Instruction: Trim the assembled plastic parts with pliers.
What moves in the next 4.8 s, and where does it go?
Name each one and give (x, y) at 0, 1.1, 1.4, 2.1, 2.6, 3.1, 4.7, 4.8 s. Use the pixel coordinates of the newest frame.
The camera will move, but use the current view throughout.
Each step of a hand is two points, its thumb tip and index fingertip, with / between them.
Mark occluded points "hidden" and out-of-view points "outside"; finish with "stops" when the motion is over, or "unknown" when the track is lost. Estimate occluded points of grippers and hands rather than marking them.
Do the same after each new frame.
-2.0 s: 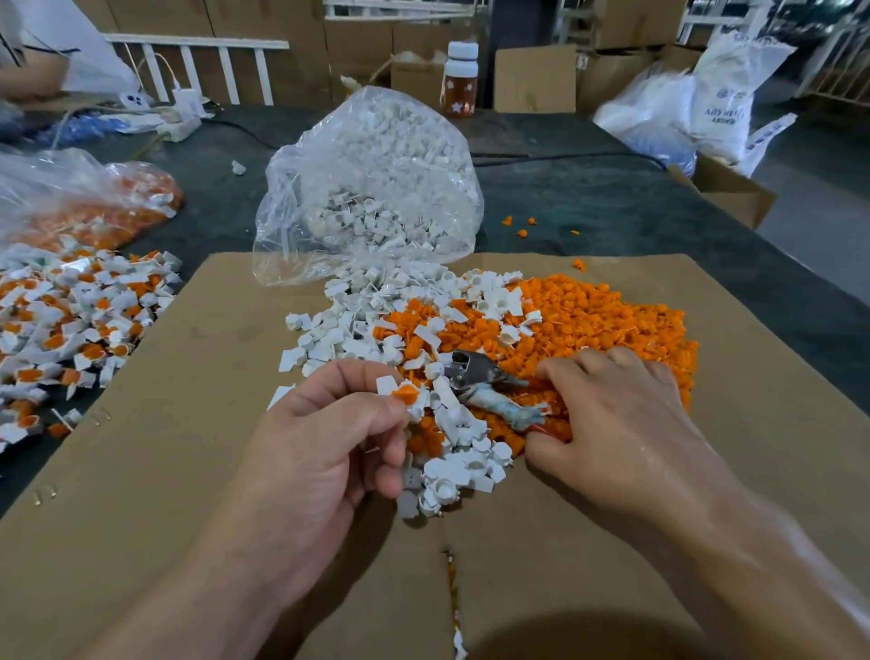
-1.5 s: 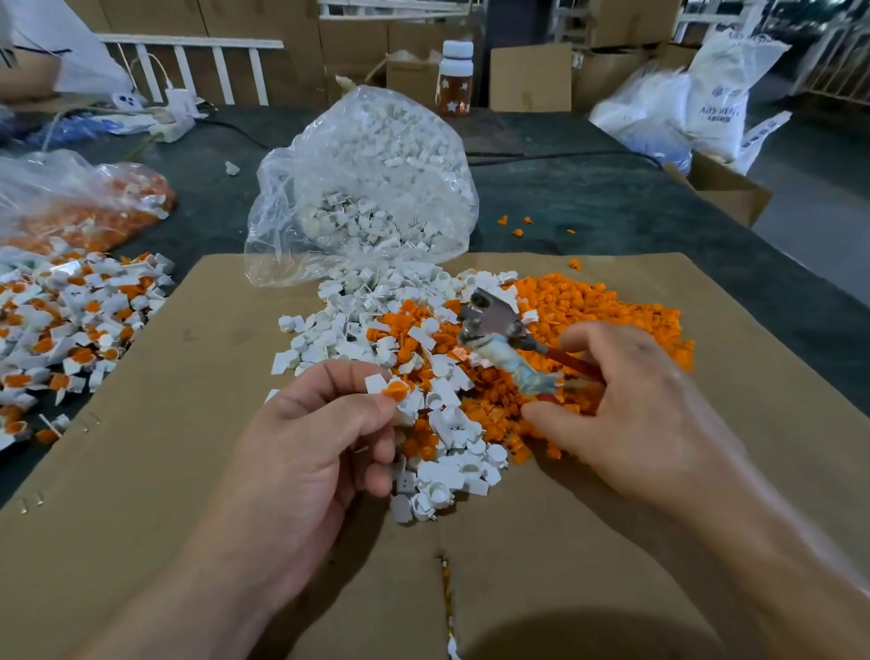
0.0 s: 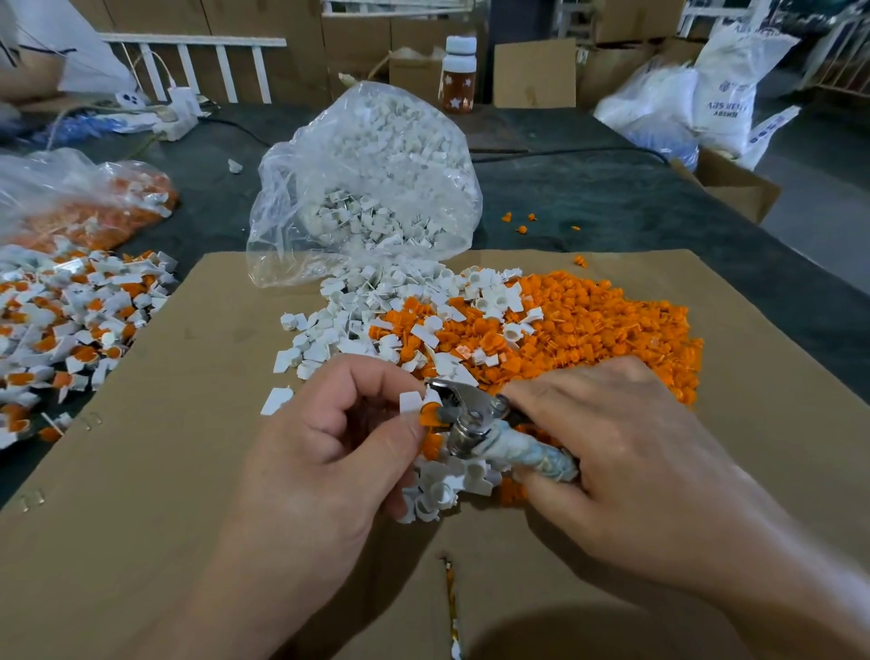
pliers with red and black handles: (508, 435) (514, 446) (514, 442) (513, 446) (507, 412) (514, 397) stops
assembled white and orange plastic part: (424, 410) (430, 415) (430, 413) (432, 410) (422, 416) (449, 431) (479, 464) (484, 467)
left hand: (420, 423)/(427, 409) (422, 431)/(430, 406) (419, 429)/(430, 405) (424, 415)/(434, 404) (404, 423)/(419, 415) (433, 411)/(449, 418) unknown
right hand: (517, 462)/(504, 411) (510, 471)/(557, 477) (514, 465)/(548, 468) (504, 468)/(549, 476) (484, 440)/(501, 383) (460, 424)/(467, 441) (461, 434)/(488, 503) (461, 441)/(485, 511)

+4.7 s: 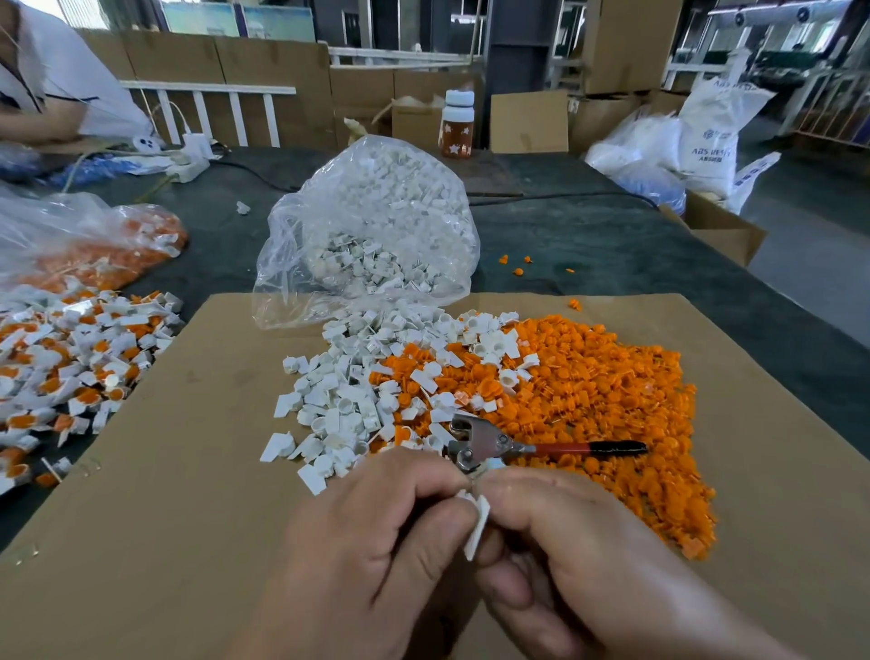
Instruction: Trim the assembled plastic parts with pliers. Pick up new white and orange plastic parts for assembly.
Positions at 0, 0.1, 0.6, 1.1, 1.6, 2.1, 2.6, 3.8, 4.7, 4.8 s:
small white plastic part: hidden hidden hidden hidden hidden hidden (424, 487) (412, 457) (439, 466) (443, 469)
right hand: (458, 490)/(485, 564) (458, 497)/(482, 573) (482, 470)/(491, 533) (454, 537)/(485, 525) (421, 556)/(445, 496) (447, 514)/(445, 487) (461, 479)/(479, 479) (453, 505)/(455, 519) (463, 483)/(456, 476) (460, 493)/(454, 477)

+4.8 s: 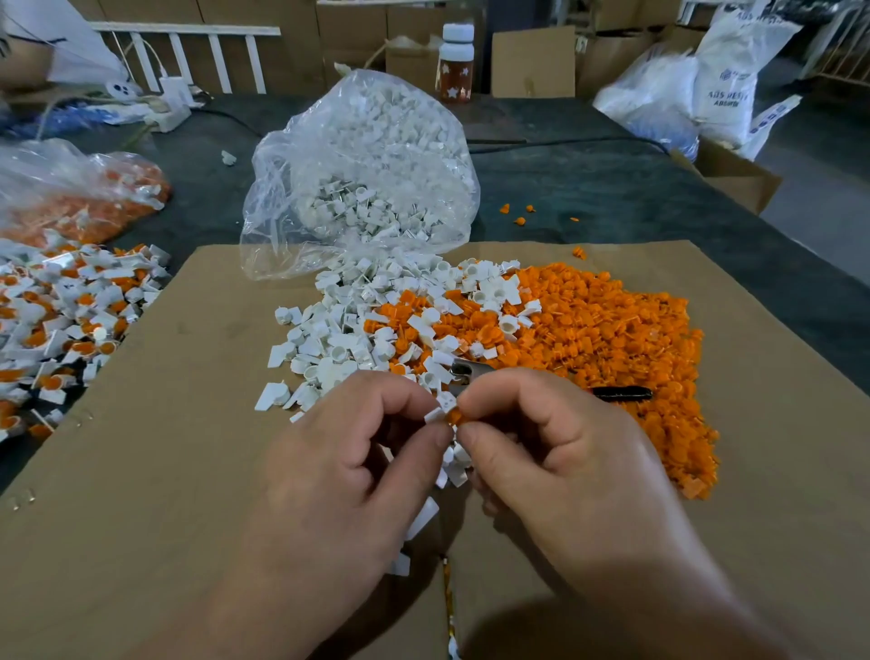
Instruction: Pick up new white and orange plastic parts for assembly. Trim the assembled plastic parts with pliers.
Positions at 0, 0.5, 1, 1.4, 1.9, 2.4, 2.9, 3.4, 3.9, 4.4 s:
pliers with red and black handles: (474, 369) (474, 369) (474, 369) (474, 369) (508, 411) (509, 409) (513, 407) (530, 389) (473, 407) (470, 408)
small white plastic part: (440, 407) (435, 410) (435, 412) (433, 419) (391, 400) (387, 398) (388, 397) (393, 400) (384, 377) (384, 374)
small orange plastic part: (455, 415) (453, 417) (450, 420) (452, 422) (408, 401) (400, 392) (398, 390) (396, 383) (381, 360) (387, 359)
left hand: (448, 431)/(442, 411) (446, 433)/(432, 414) (451, 434)/(441, 419) (450, 434)/(433, 418) (400, 421)/(391, 420) (393, 414)/(385, 412) (394, 415)/(383, 412) (398, 412)/(383, 413) (387, 378)/(376, 389) (415, 403)/(380, 392)
right hand: (458, 432)/(451, 415) (452, 428)/(456, 394) (450, 432)/(446, 424) (450, 429)/(447, 426) (535, 452)/(507, 354) (508, 455)/(505, 362) (514, 452)/(525, 355) (537, 413)/(540, 375) (490, 451)/(464, 384) (492, 468)/(456, 366)

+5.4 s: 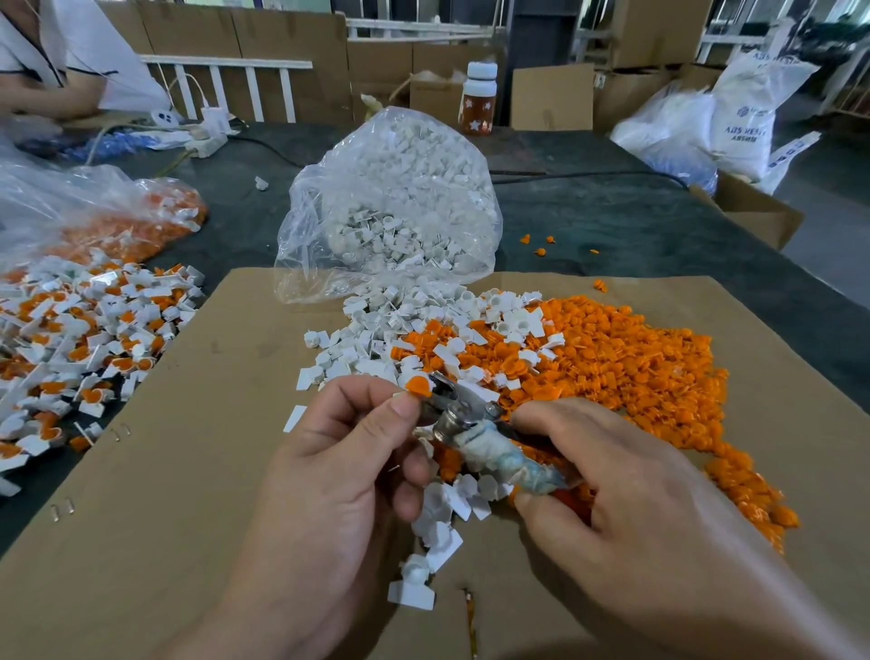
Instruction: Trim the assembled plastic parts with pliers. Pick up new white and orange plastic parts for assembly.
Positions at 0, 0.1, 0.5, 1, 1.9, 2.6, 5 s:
pliers with red and black handles: (503, 446) (503, 441) (507, 443) (524, 451) (526, 464) (546, 417) (546, 417)
small white plastic part: (417, 400) (416, 399) (422, 404) (436, 410) (440, 409) (473, 447) hidden
small orange plastic part: (419, 386) (419, 387) (426, 393) (448, 408) (449, 414) (484, 449) hidden
left hand: (423, 408)/(409, 417) (433, 412)/(412, 419) (422, 416)/(417, 425) (434, 433)/(428, 437) (442, 428)/(432, 433) (491, 447)/(463, 460) (264, 343)/(276, 339)
right hand: (518, 499)/(492, 416) (517, 498)/(493, 420) (521, 497)/(491, 409) (530, 494)/(493, 437) (508, 502)/(529, 493) (476, 463)/(487, 450) (455, 529)/(488, 532)

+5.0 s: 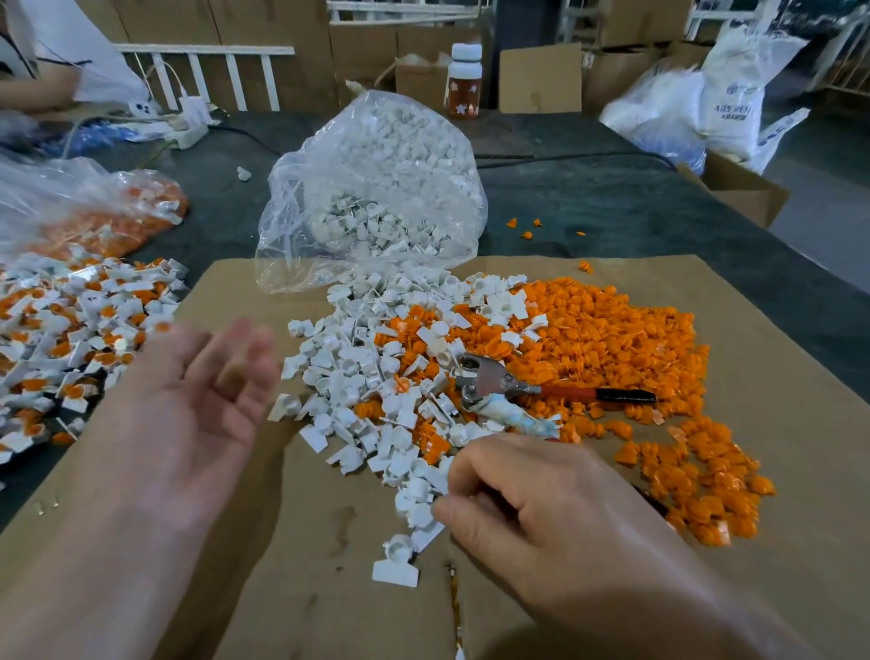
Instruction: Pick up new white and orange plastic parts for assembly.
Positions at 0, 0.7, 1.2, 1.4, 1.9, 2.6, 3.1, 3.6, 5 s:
small white plastic part: hidden hidden (413, 456) (406, 436) (442, 444) (444, 441) (445, 440) (442, 445) (451, 430)
left hand: (244, 332)/(258, 329) (433, 524)/(390, 494) (439, 476)/(413, 442) (434, 445)/(417, 432) (443, 453)/(447, 430) (446, 457)/(455, 417) (436, 444)/(445, 421) (441, 446)/(447, 424) (465, 459)/(447, 415)
right hand: (431, 506)/(466, 508) (424, 497)/(433, 469) (490, 443)/(492, 413) (511, 430)/(526, 432) (486, 461)/(505, 437) (517, 464)/(505, 456) (516, 468)/(495, 465) (529, 479)/(505, 460) (481, 433)/(478, 420)

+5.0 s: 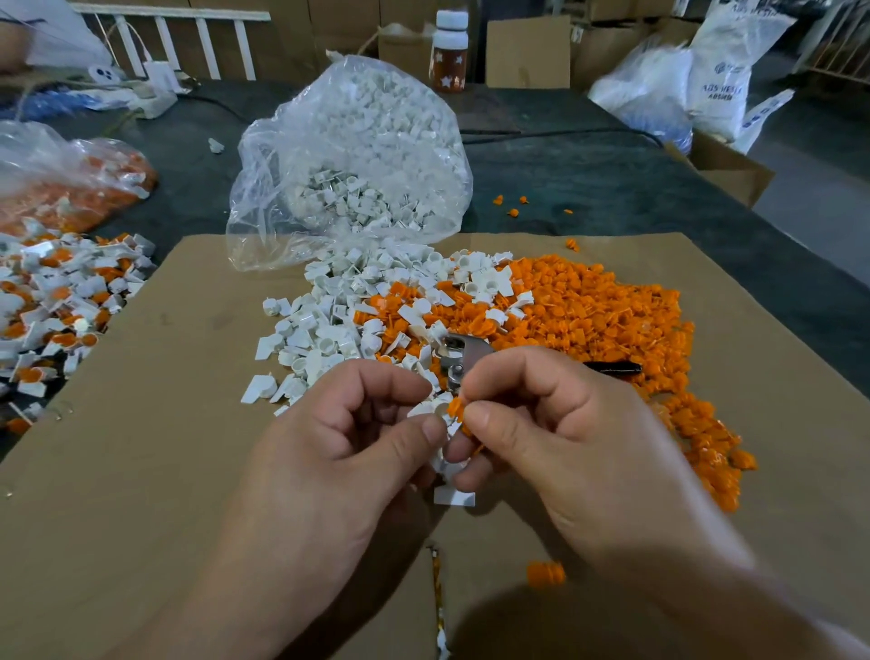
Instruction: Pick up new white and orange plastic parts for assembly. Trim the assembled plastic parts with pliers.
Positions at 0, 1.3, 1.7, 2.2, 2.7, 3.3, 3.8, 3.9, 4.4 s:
pliers with red and black handles: (476, 351) (476, 351) (476, 351) (476, 351) (502, 381) (506, 384) (497, 390) (493, 397) (492, 409)
small white plastic part: (432, 410) (426, 424) (429, 421) (427, 421) (402, 402) (384, 391) (365, 371) (365, 370) (374, 376)
small orange plastic part: (455, 408) (441, 432) (446, 427) (446, 427) (420, 410) (401, 397) (385, 379) (386, 378) (397, 389)
left hand: (447, 439)/(428, 394) (459, 467)/(441, 421) (459, 462)/(442, 421) (447, 452)/(439, 423) (418, 447)/(413, 409) (403, 433)/(398, 393) (381, 414)/(378, 378) stops
right hand: (464, 412)/(460, 398) (447, 435)/(436, 436) (449, 433)/(444, 442) (456, 428)/(449, 403) (513, 419)/(522, 327) (526, 421)/(517, 342) (533, 437)/(504, 382) (535, 440)/(495, 386) (535, 453)/(478, 379)

